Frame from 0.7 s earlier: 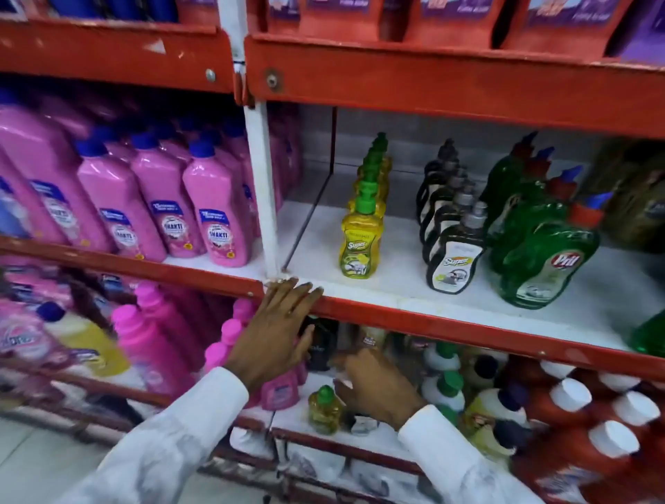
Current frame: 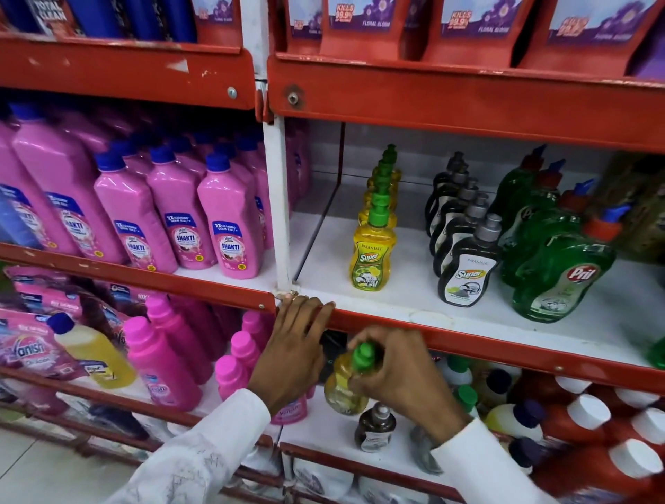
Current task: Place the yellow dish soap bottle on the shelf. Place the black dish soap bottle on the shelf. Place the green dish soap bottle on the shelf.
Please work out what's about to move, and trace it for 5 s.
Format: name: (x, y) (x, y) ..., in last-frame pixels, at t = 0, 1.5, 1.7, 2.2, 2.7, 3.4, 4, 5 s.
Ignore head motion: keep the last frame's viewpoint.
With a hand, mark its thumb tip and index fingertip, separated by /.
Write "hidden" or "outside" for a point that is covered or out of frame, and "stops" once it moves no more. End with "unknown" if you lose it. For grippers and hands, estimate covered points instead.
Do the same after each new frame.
yellow dish soap bottle with green cap: (348, 382) (364, 272) stops
black dish soap bottle with grey cap: (375, 428) (375, 428) (374, 426) (432, 365) (456, 288) (449, 286) stops
green Pril dish soap bottle: (658, 353) (658, 353) (658, 353) (658, 353) (658, 353) (658, 353) outside (580, 297)
left hand: (319, 352)/(329, 306) (352, 349)/(354, 311) (351, 350)/(352, 311) (353, 348)/(350, 313) (357, 353)/(352, 315) (483, 374)/(494, 337) (490, 376)/(490, 337) (540, 349)/(529, 308)
right hand: (352, 387)/(349, 351) (387, 397)/(382, 379) (375, 420)/(370, 398) (428, 352)/(429, 325) (452, 263)/(463, 237) (559, 331)/(574, 308) outside (591, 328)/(629, 299)

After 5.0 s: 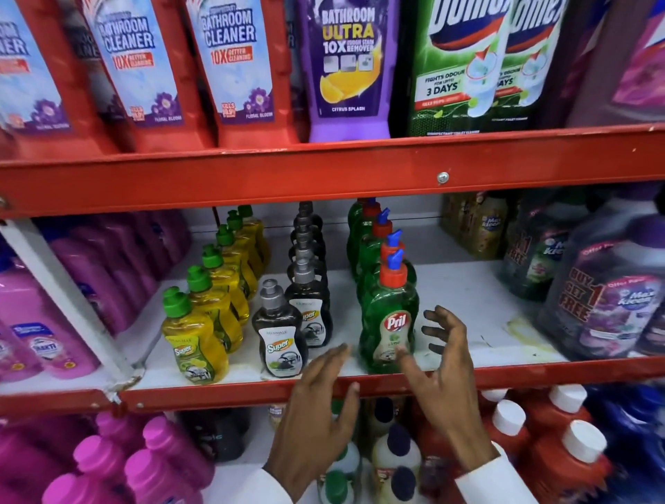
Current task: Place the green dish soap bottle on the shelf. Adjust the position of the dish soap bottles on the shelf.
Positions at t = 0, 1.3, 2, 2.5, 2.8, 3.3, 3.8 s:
black dish soap bottle with grey cap: (279, 336) (279, 336) (279, 336) (306, 335) (309, 335) (310, 334) (303, 340)
green Pril dish soap bottle: (389, 319) (399, 321) (405, 322) stops
left hand: (358, 381)/(350, 340) (380, 364)/(374, 333) (271, 357)/(244, 325) (298, 366)/(291, 338) (301, 365)/(294, 336) (302, 364)/(295, 331) (167, 367)/(157, 337)
right hand: (395, 349)/(431, 310) (418, 355)/(417, 330) (303, 359)/(307, 335) (322, 356)/(323, 342) (323, 354)/(324, 341) (326, 356)/(329, 343) (214, 373)/(221, 348)

